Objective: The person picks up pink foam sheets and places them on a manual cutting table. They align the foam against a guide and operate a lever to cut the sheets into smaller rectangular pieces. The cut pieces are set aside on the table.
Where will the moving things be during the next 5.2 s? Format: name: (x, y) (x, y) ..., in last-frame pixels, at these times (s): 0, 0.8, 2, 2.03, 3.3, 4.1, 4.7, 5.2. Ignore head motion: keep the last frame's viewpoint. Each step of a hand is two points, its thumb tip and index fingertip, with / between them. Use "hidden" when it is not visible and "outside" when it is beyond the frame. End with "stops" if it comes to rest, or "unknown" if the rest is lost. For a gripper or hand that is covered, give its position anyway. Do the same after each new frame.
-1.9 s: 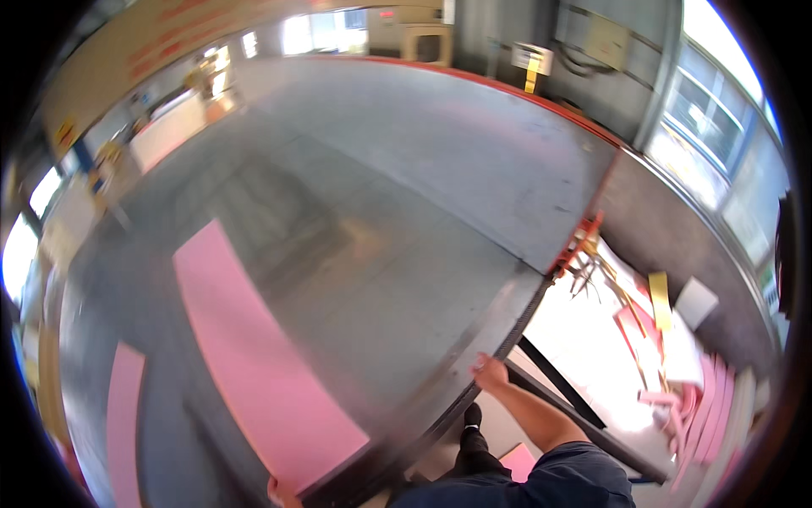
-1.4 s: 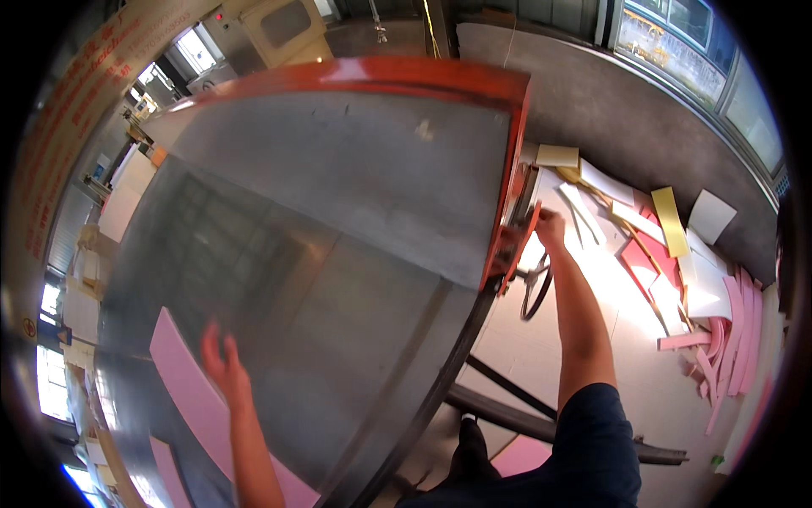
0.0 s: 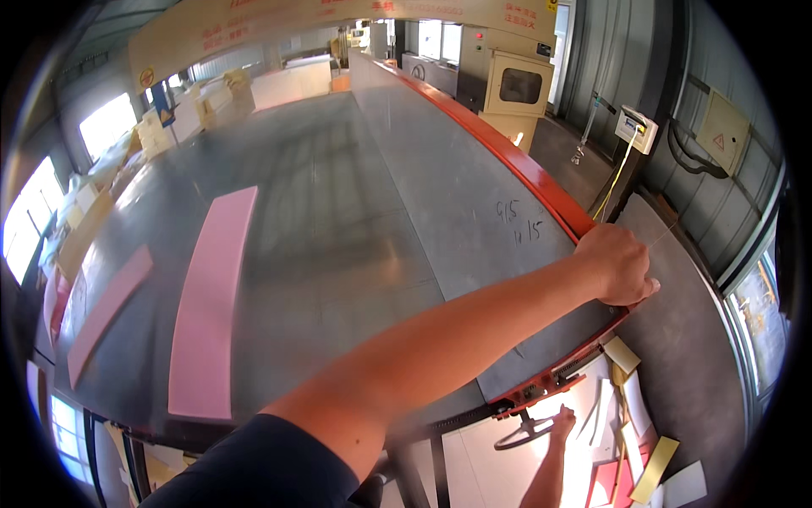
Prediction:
grey metal guide fence with red frame: (463, 203) (318, 222) (208, 281) (209, 293) (193, 294) (213, 316) (239, 342) (225, 331)
metal handwheel: (525, 433) (525, 433) (282, 461) (275, 457) (261, 481) (266, 479) stops
left hand: (649, 289)/(620, 287) (277, 427)/(305, 389) unknown
right hand: (556, 410)/(554, 421) outside (205, 426)/(219, 448) (198, 422)/(213, 443) (206, 463)/(216, 468) (224, 461)/(230, 473) (229, 458)/(235, 470) (219, 457)/(229, 469)

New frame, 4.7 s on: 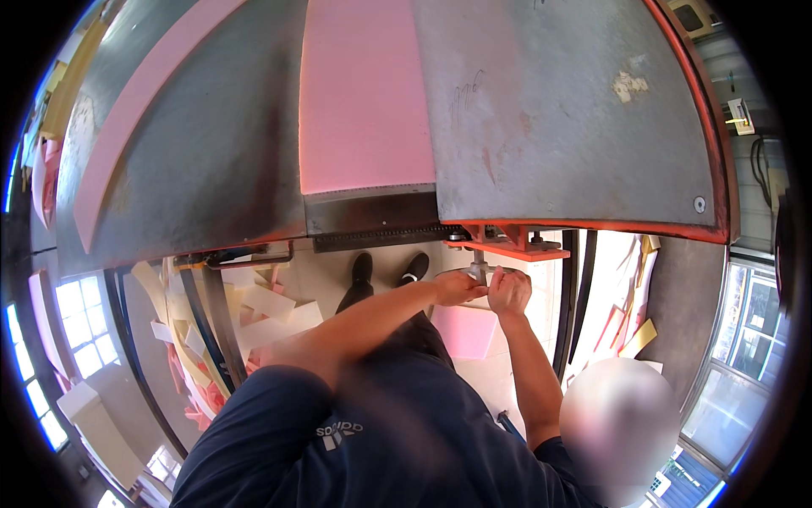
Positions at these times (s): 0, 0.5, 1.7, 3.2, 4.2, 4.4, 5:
pink foam sheet: (364, 70) (364, 70) (364, 70) outside (335, 1) (328, 8) (318, 38)
grey metal guide fence with red frame: (558, 95) (545, 74) (530, 44) (561, 108) stops
grey sliding cutting table: (247, 102) (247, 102) (247, 102) outside outside outside (221, 41)
left hand: (486, 292)/(476, 298) (478, 295)/(461, 300) (478, 282)/(460, 291) (251, 25)/(254, 15) (275, 41)/(277, 32) (269, 48)/(271, 39) (261, 78)/(262, 68)
right hand: (499, 269)/(502, 286) (488, 271)/(494, 288) (521, 193)/(524, 202) (295, 59)/(308, 47) (326, 81)/(338, 65) (318, 89)/(330, 71) (305, 133)/(313, 114)

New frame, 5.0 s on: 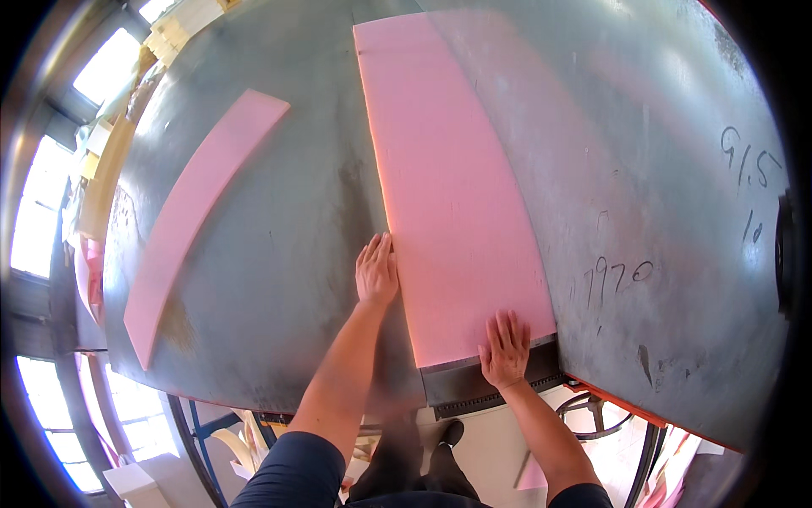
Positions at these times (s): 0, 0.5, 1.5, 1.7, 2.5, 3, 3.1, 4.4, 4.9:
pink foam sheet: (447, 178) (436, 202) (455, 275) (464, 290) (491, 312) (506, 319) (508, 323) (527, 339) (519, 343)
thin pink foam strip: hidden hidden hidden hidden hidden hidden hidden (411, 357) (237, 260)
grey sliding cutting table: (317, 190) (303, 226) (318, 338) (331, 355) (381, 393) (410, 398) (418, 401) (479, 413) (438, 421)
left hand: (390, 254)/(387, 235) (375, 277)/(371, 260) (377, 420)/(368, 405) (386, 426)/(378, 411) (407, 431)/(402, 419) (422, 429)/(417, 418) (429, 423)/(424, 414) (378, 409)/(375, 408) (429, 501)/(424, 500)
right hand: (484, 347)/(492, 320) (466, 367)/(474, 342) (484, 419)/(493, 402) (491, 424)/(500, 409) (504, 429)/(514, 416) (516, 425)/(525, 411) (520, 422)/(529, 409) (531, 422)/(540, 408) (523, 450)/(537, 435)

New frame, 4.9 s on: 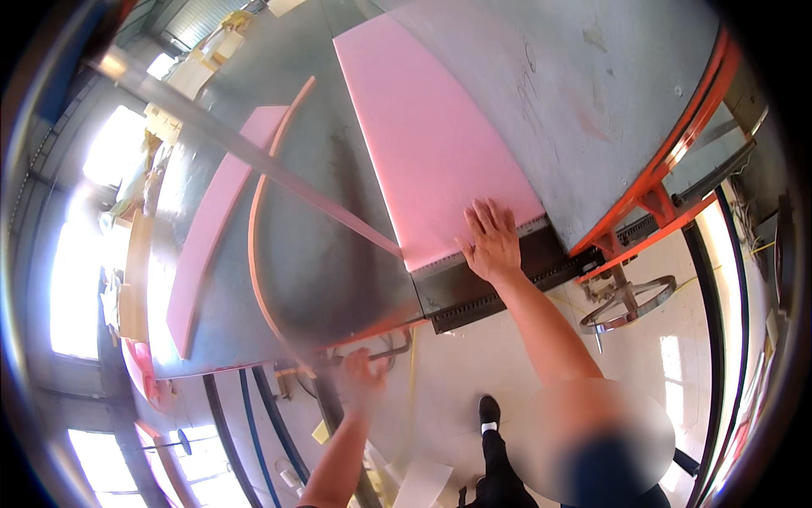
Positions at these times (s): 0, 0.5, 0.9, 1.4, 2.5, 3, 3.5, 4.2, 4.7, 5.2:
pink foam sheet: (429, 140) (384, 155) (334, 117) (249, 78) (197, 383) hidden hidden hidden hidden hidden
thin pink foam strip: (258, 210) (258, 210) (258, 210) (258, 210) (258, 210) outside outside hidden hidden hidden
grey sliding cutting table: (330, 178) (280, 237) (241, 207) (186, 176) (169, 392) (352, 281) stops
left hand: (371, 357)/(366, 359) (358, 374)/(355, 380) (331, 373)/(329, 379) (267, 357)/(268, 366) outside outside unknown
right hand: (462, 239)/(471, 211) (432, 270)/(443, 237) (404, 261)/(415, 225) (318, 230)/(324, 186) outside unknown

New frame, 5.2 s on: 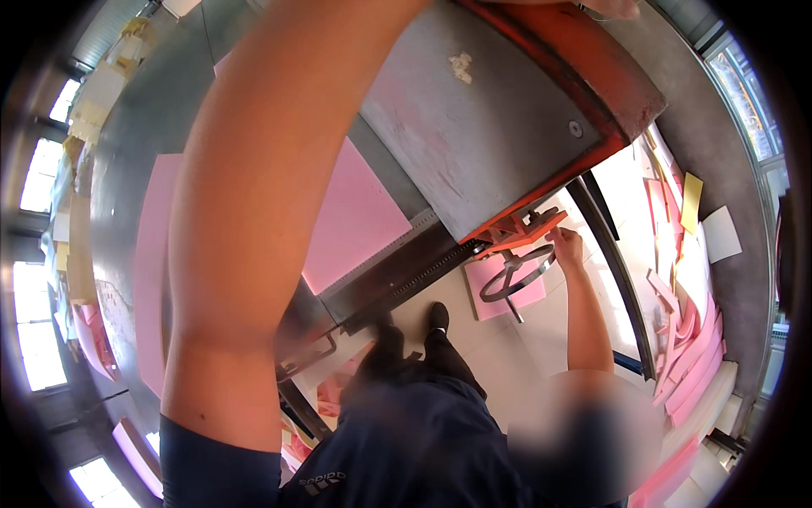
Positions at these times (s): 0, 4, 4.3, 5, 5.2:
grey metal guide fence with red frame: (476, 108) (513, 92) (533, 89) (448, 15) (450, 17)
right hand: (549, 227)/(547, 243) (584, 214)/(578, 234) (582, 212)/(582, 236) (578, 174)/(571, 179) (629, 197)/(619, 193)

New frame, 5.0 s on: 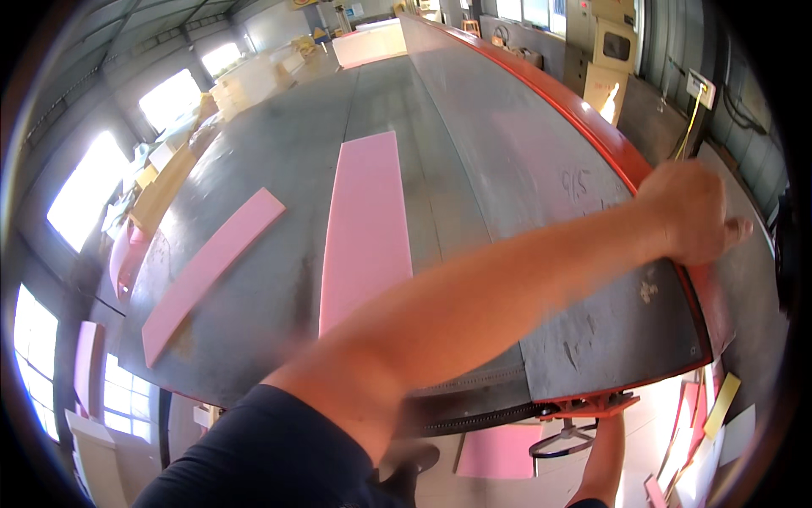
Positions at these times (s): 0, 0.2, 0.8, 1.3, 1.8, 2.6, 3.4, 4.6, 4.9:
pink foam sheet: (368, 229) (368, 229) (359, 242) (385, 234) (437, 223) (389, 200) (437, 213) (309, 205) (309, 205)
pink foam sheet: (207, 267) (207, 267) (207, 267) (207, 267) (207, 267) (207, 267) (207, 267) (234, 250) (244, 252)
left hand: (740, 229)/(693, 232) (749, 243)/(727, 225) (367, 316)/(348, 302) (377, 299)/(364, 288) (418, 278)/(405, 263) (338, 236)/(323, 224) (420, 255)/(406, 245) (214, 298)/(218, 303) (212, 303)/(214, 307)
right hand: (614, 363)/(606, 367) (654, 391)/(646, 387) (432, 407)/(436, 409) (471, 391)/(479, 388) (502, 389)/(509, 385) (459, 307)/(454, 314) (496, 390)/(491, 395) (463, 357)/(468, 363) (463, 387)/(471, 389)

